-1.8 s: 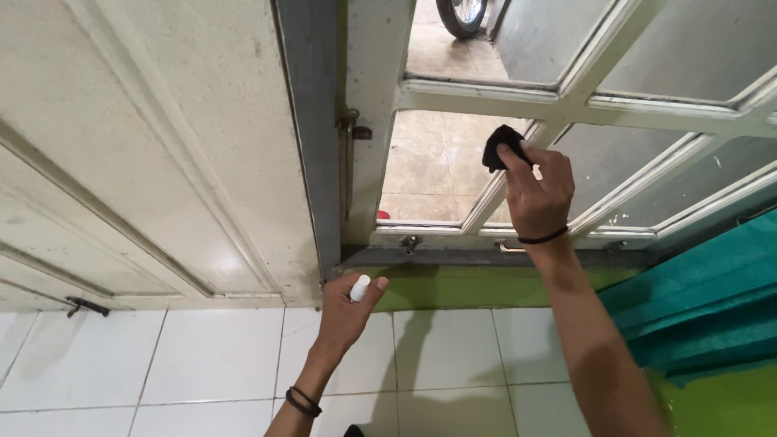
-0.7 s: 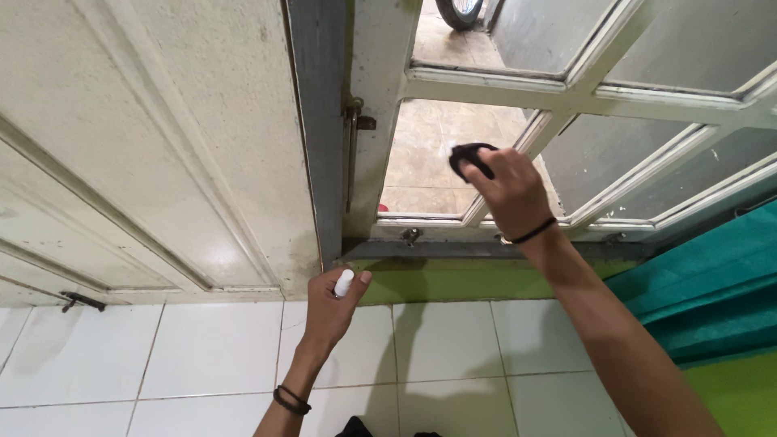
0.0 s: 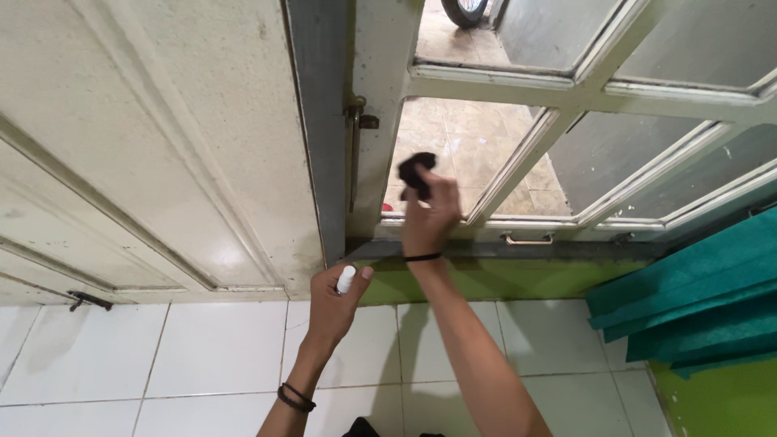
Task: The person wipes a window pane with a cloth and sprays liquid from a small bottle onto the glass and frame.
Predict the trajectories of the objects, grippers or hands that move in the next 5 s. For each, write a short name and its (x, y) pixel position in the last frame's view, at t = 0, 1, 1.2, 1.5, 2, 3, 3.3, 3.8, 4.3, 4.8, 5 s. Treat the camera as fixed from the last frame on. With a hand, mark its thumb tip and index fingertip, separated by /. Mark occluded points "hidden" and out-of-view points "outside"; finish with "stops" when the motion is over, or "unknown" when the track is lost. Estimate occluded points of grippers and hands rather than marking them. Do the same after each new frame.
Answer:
black cloth: (418, 172) (483, 181) (473, 188) (392, 189) (440, 196) (423, 217) (387, 215) (441, 154) (406, 146) (389, 222) (389, 223)
small white spray bottle: (346, 279) (339, 280) (344, 280) (346, 276) (344, 286) (337, 293) (339, 292) (337, 286) (358, 270) (348, 282) (348, 282)
left hand: (369, 270)/(349, 297) (361, 270)/(342, 296) (368, 270)/(347, 297) (369, 266)/(349, 293) (367, 276)/(351, 301) (358, 282)/(343, 308) (360, 282)/(343, 309) (360, 275)/(340, 303) (383, 261)/(363, 286) (371, 272)/(354, 297) (371, 272)/(351, 297)
right hand: (416, 183)/(422, 169) (479, 189)/(479, 179) (460, 189)/(473, 184) (400, 198)/(404, 183) (456, 202)/(442, 197) (416, 219)/(426, 216) (393, 224)/(394, 212) (440, 175)/(453, 148) (420, 155)/(410, 138) (401, 233)/(387, 218) (406, 233)/(389, 216)

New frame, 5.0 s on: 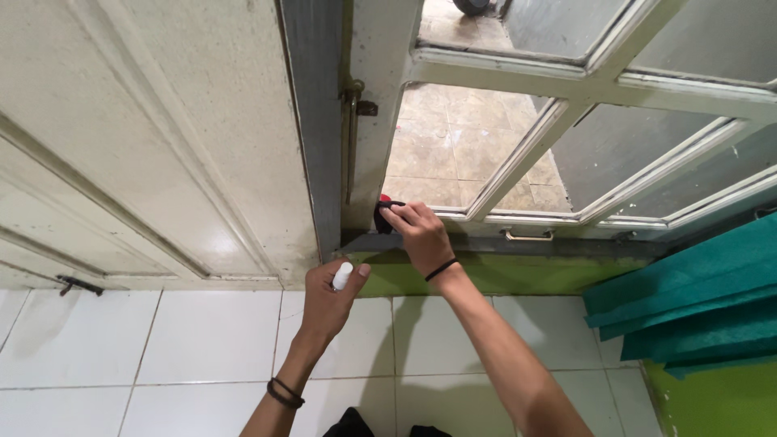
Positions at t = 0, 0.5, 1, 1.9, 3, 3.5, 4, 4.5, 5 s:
black cloth: (386, 216) (425, 116) (398, 219) (395, 162) (440, 155) (411, 219) (464, 119) (449, 143) (420, 207)
small white spray bottle: (342, 276) (346, 274) (345, 277) (346, 279) (347, 277) (344, 266) (398, 182) (405, 133) (406, 140)
left hand: (365, 266)/(345, 292) (370, 265)/(350, 291) (369, 268)/(348, 293) (369, 270)/(350, 294) (369, 269)/(348, 293) (368, 256)/(349, 283) (429, 169)/(405, 196) (434, 114)/(407, 142) (428, 116)/(409, 146)
right hand: (403, 227)/(386, 209) (444, 131)/(421, 106) (411, 231)/(397, 214) (410, 164)/(401, 148) (456, 158)/(451, 145) (428, 225)/(414, 210) (484, 126)/(470, 107) (460, 146)/(457, 133) (433, 216)/(421, 204)

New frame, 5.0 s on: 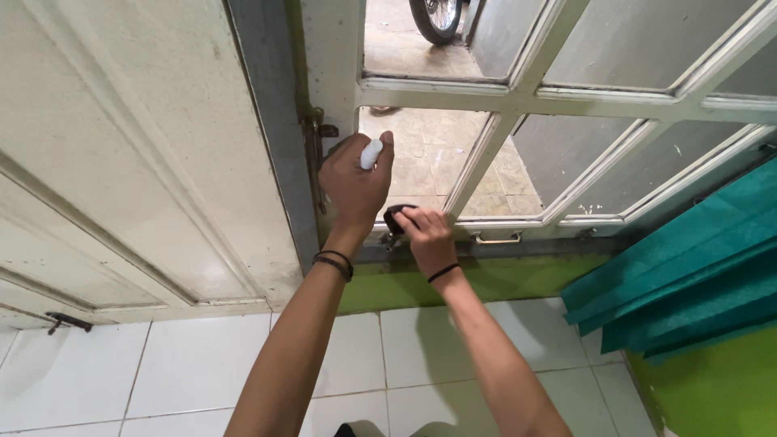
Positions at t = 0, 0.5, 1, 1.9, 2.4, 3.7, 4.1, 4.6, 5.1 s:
black cloth: (397, 217) (411, 204) (454, 139) (419, 228) (376, 235) (423, 204) (442, 138) (401, 227) (420, 132)
right hand: (410, 224)/(397, 214) (421, 206)/(416, 198) (471, 153)/(461, 136) (433, 236)/(421, 227) (384, 237)/(371, 224) (443, 203)/(429, 190) (463, 148)/(450, 125) (415, 230)/(403, 221) (442, 139)/(430, 121)

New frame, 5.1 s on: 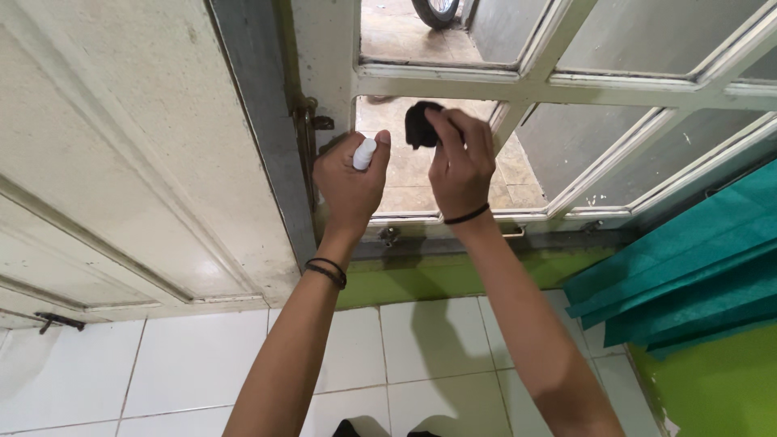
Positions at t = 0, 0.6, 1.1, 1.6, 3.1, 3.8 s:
black cloth: (421, 124) (384, 224) (458, 125) (429, 193) (363, 152) (378, 229)
small white spray bottle: (363, 154) (364, 154) (364, 153) (361, 154) (326, 220) (335, 244)
left hand: (385, 132)/(369, 163) (384, 132)/(369, 160) (385, 131)/(366, 165) (383, 131)/(367, 162) (348, 201)/(341, 234) (353, 228)/(349, 255)
right hand: (444, 131)/(432, 112) (400, 231)/(387, 220) (482, 138)/(469, 119) (443, 193)/(436, 183) (384, 158)/(369, 140) (396, 238)/(380, 222)

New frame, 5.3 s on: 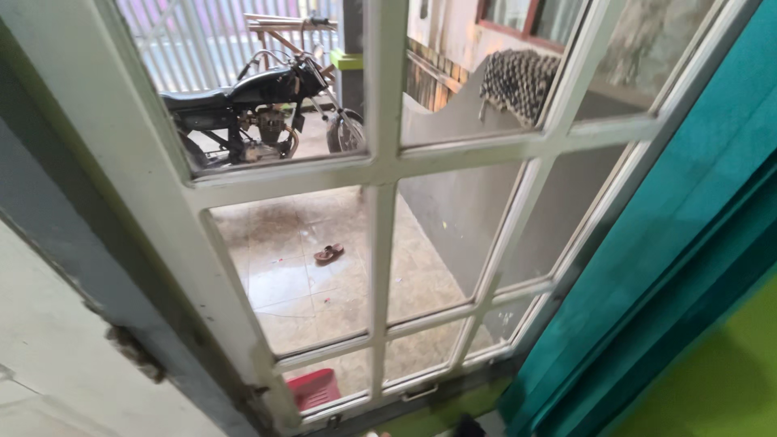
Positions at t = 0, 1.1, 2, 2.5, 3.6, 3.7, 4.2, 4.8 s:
black cloth: (467, 427) (477, 390) (529, 364) (522, 353) (613, 292) (607, 295) (596, 300) (594, 305)
small white spray bottle: hidden (417, 365) (474, 311) (535, 221) (562, 245) (558, 251) (511, 286) (514, 311)
left hand: (353, 407)/(358, 431) (426, 373)/(425, 373) (499, 285)/(480, 321) (572, 197)/(546, 221) (593, 235)/(573, 249) (588, 242)/(570, 255) (539, 275)/(520, 289) (540, 303)/(520, 316)
right hand: (446, 416)/(446, 386) (481, 401)/(481, 374) (551, 369)/(531, 346) (538, 357)/(523, 335) (627, 302)/(616, 275) (620, 301)/(611, 276) (608, 306)/(597, 280) (604, 313)/(594, 287)

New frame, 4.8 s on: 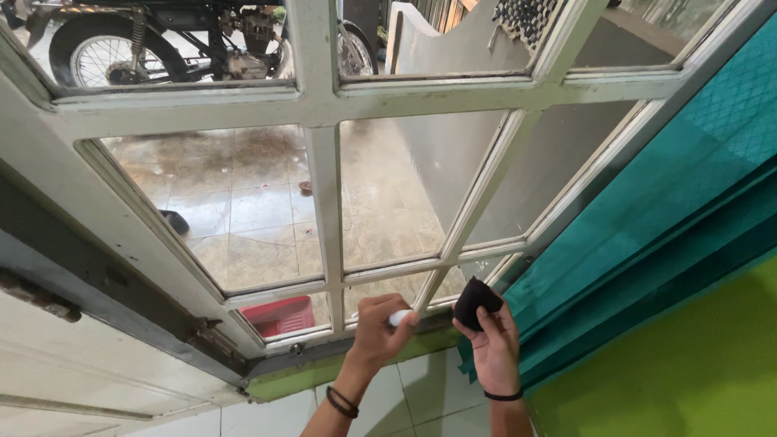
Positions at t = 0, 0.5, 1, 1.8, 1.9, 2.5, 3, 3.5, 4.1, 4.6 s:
black cloth: (477, 303) (480, 308) (471, 312) (471, 315) (473, 316) (471, 319) (462, 320) (440, 271) (368, 272) (407, 159)
small white spray bottle: (399, 318) (431, 301) (371, 306) (398, 322) (407, 323) (368, 327) (373, 335) (350, 337) (325, 342) (325, 302)
left hand: (417, 311)/(406, 321) (450, 294)/(438, 300) (388, 294)/(380, 307) (413, 313)/(402, 324) (423, 316)/(411, 326) (383, 317)/(374, 330) (387, 325)/(379, 335) (361, 327)/(353, 342) (332, 330)/(334, 347) (322, 322)/(328, 341)
right hand: (483, 309)/(479, 288) (487, 314)/(484, 293) (477, 318)/(474, 297) (475, 319)/(472, 300) (479, 320)/(475, 299) (476, 324)/(473, 304) (468, 323)/(463, 304) (440, 271)/(450, 264) (366, 276)/(373, 268) (410, 183)/(411, 158)

